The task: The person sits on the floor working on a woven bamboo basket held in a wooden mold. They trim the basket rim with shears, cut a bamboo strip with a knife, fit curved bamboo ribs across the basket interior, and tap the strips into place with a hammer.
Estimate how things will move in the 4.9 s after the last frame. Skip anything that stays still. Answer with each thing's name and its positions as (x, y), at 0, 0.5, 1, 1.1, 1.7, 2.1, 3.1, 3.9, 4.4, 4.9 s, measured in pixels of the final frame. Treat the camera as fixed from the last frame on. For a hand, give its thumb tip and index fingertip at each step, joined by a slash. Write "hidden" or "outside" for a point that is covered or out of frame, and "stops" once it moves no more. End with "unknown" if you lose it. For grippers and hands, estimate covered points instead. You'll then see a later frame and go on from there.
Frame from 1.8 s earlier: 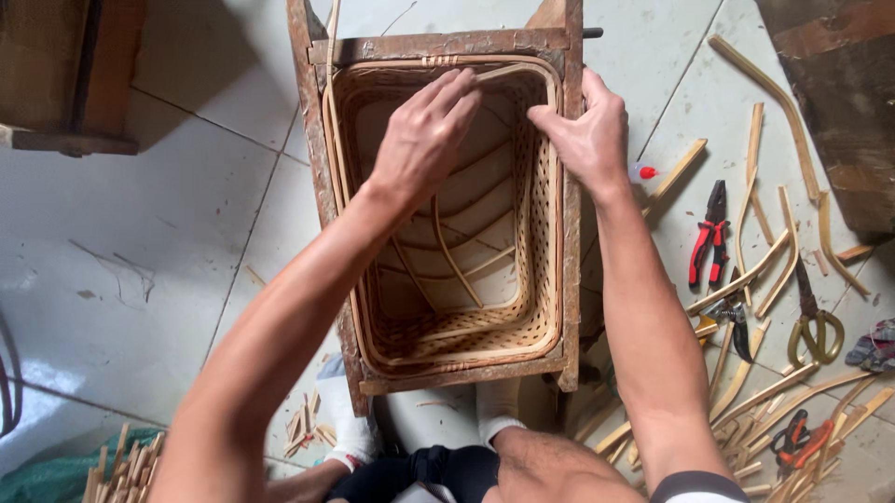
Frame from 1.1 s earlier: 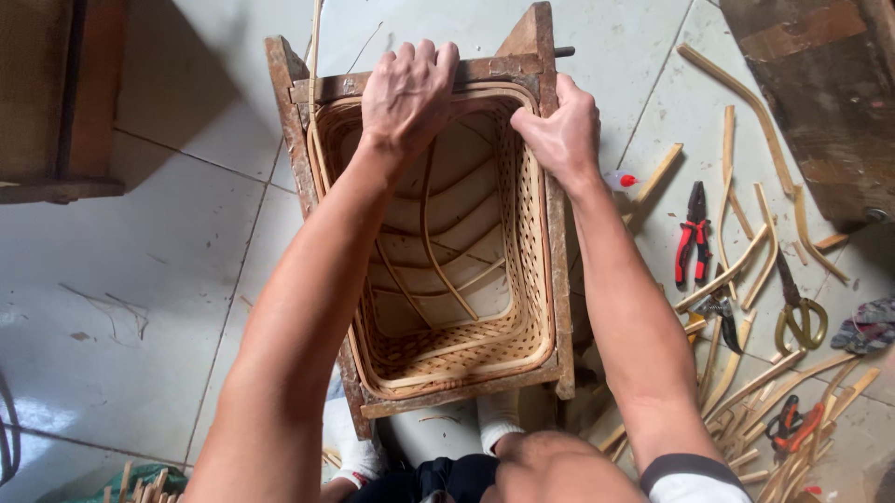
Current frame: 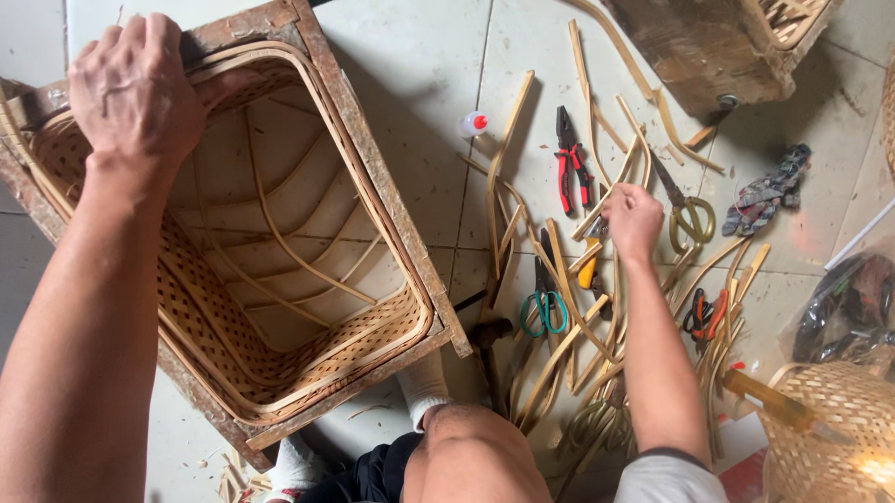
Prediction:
woven bamboo basket in wooden mold: (245, 231) (255, 230) (274, 226) (277, 220) (302, 212) (300, 212) (321, 201) (327, 203) (312, 213) (301, 222)
long bamboo rim strip: (17, 137) (33, 139) (47, 140) (75, 149) (116, 138) (129, 124) (164, 112) (175, 127) (133, 139) (115, 146)
knife with dark blade and long wooden handle: (547, 261) (547, 261) (553, 264) (550, 257) (539, 158) (422, 45) outside outside outside outside
curved bamboo offcut: (569, 296) (581, 276) (558, 276) (549, 276) stops
left hand: (238, 83)/(155, 51) (226, 94)/(157, 39) (264, 73)/(181, 34) (277, 71)/(192, 26) (298, 50)/(215, 22) (306, 45)/(218, 19) (317, 30)/(235, 16) outside/(237, 8) (305, 57)/(225, 24) (306, 49)/(226, 36)
right hand: (607, 180)/(603, 177) (580, 302)/(582, 292) (533, 257)/(552, 259) (538, 252)/(550, 251) (537, 109)/(527, 98) (401, 46)/(431, 50) outside outside outside outside

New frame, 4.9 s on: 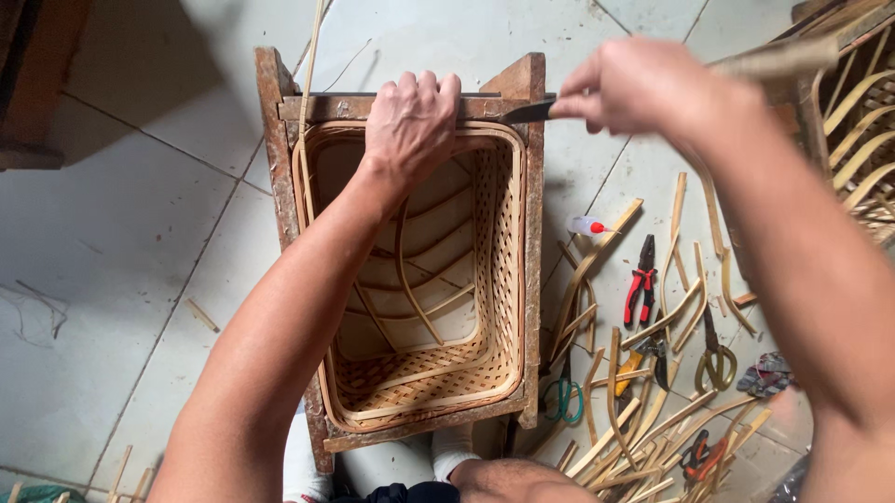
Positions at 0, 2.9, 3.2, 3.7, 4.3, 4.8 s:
woven bamboo basket in wooden mold: (415, 265) (431, 242) (435, 241) (425, 247) (427, 246) (433, 247)
long bamboo rim strip: (302, 151) (343, 332) (351, 330) (330, 324) (336, 109) (342, 116)
knife with dark blade and long wooden handle: (671, 84) (587, 389) stops
left hand: (487, 137)/(430, 103) (333, 157)/(326, 97) (364, 145)/(370, 94) (308, 168)/(296, 93) (309, 173)/(289, 100) (327, 140)/(248, 83)
right hand: (554, 118)/(564, 112) (363, 402)/(364, 387) (377, 426)/(368, 384) (372, 419)/(359, 370) (373, 103)/(396, 97) (381, 128)/(394, 130)

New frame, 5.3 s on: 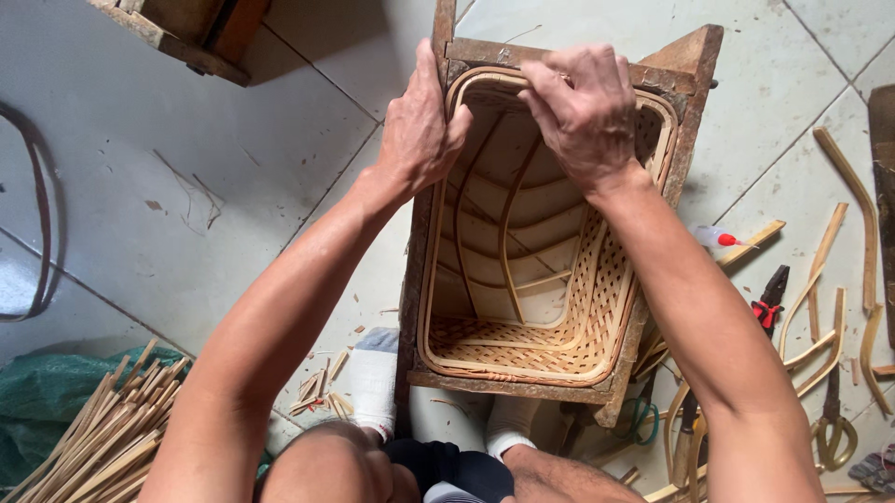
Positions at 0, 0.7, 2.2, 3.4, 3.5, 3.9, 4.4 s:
woven bamboo basket in wooden mold: (543, 231) (544, 228) (539, 227) (521, 239) (520, 238) (517, 240) (510, 236)
long bamboo rim strip: (482, 77) (465, 85) (482, 76) (574, 109) (574, 108) (568, 108) (581, 107)
left hand: (459, 107)/(421, 36) (462, 111)/(419, 35) (453, 106)/(410, 34) (521, 110)/(549, 93) (514, 108)/(546, 89) (507, 110)/(542, 90) (496, 110)/(532, 90)
right hand: (517, 85)/(530, 79) (486, 80)/(487, 68) (449, 392)/(440, 346) (606, 110)/(619, 108) (604, 109)/(614, 109) (600, 115)/(621, 99) (630, 138)/(648, 121)

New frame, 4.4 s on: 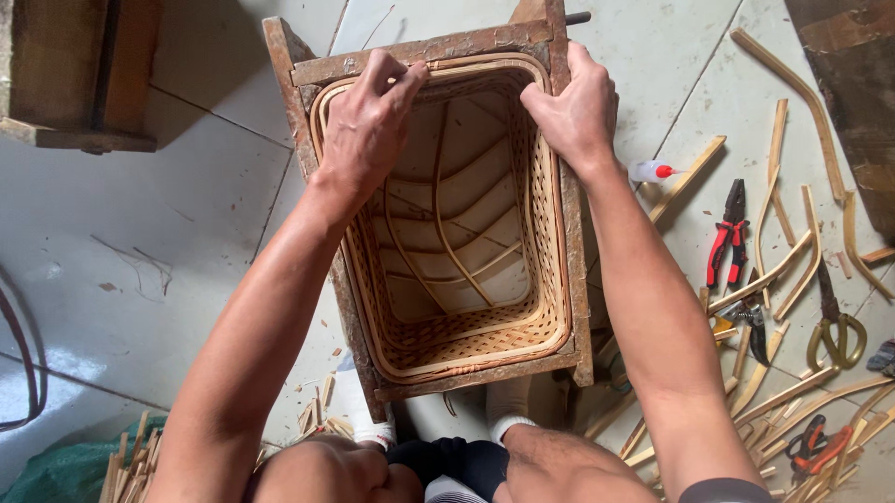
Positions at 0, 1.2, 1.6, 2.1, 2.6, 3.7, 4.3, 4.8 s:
woven bamboo basket in wooden mold: (447, 217) (418, 216) (417, 216) (437, 208) (459, 207) (460, 214) stops
long bamboo rim strip: (475, 68) (445, 67) (441, 63) (463, 58) (480, 52) (480, 66) stops
pruning shears with yellow and black handles: (743, 319) (743, 319) (744, 335) (828, 390) (738, 254) (460, 150) (456, 136) (505, 130)
left hand: (394, 96)/(420, 66) (368, 96)/(375, 91) (362, 99)/(374, 90) (399, 72)/(419, 57) (413, 68)/(430, 48) (430, 96)/(438, 62) (441, 111)/(439, 59) (427, 89)/(442, 54)
right hand: (533, 86)/(548, 63) (775, 275)/(782, 267) (700, 330)/(779, 320) (808, 379)/(836, 399) (698, 315)/(680, 271) (461, 194)/(464, 180) (462, 175)/(457, 158) (510, 153)/(508, 143)

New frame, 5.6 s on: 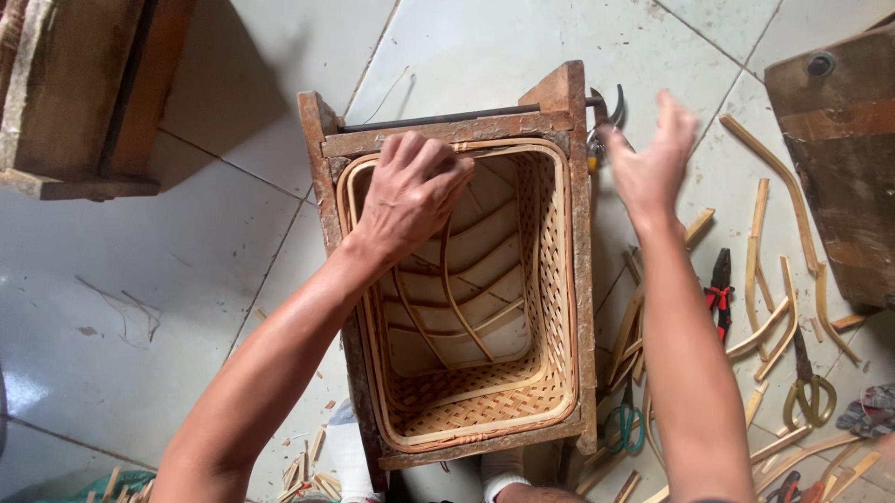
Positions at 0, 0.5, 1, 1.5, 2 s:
left hand: (469, 175)/(465, 165) (460, 184)/(457, 151) (457, 197)/(466, 182) (474, 205)/(466, 181) (472, 186)/(464, 175)
right hand: (592, 136)/(654, 96) (469, 152)/(478, 175) (476, 172)/(479, 171) (476, 170)/(479, 170) (544, 174)/(584, 133)

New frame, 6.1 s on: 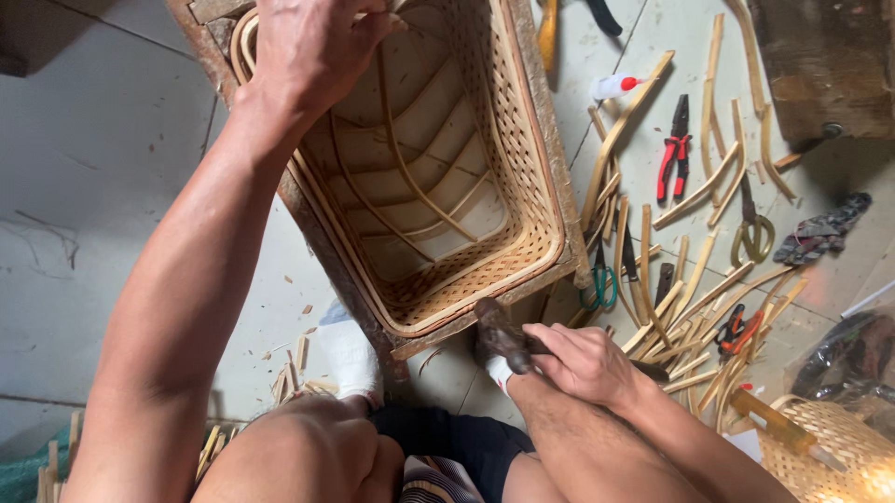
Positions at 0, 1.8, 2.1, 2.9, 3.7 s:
woven bamboo basket in wooden mold: (406, 154) (417, 142) (408, 151) (427, 148) (408, 154)
dark-headed hammer: (531, 344) (455, 299) (552, 199) (637, 198) hidden
left hand: (384, 22)/(370, 19) (389, 9)/(370, 19) (390, 9)/(371, 14) (397, 12)/(375, 4) (363, 26)/(341, 34)
right hand: (535, 355)/(532, 327) (462, 316)/(455, 282) (530, 209)/(528, 194) (628, 200)/(641, 178) (636, 222)/(640, 201)

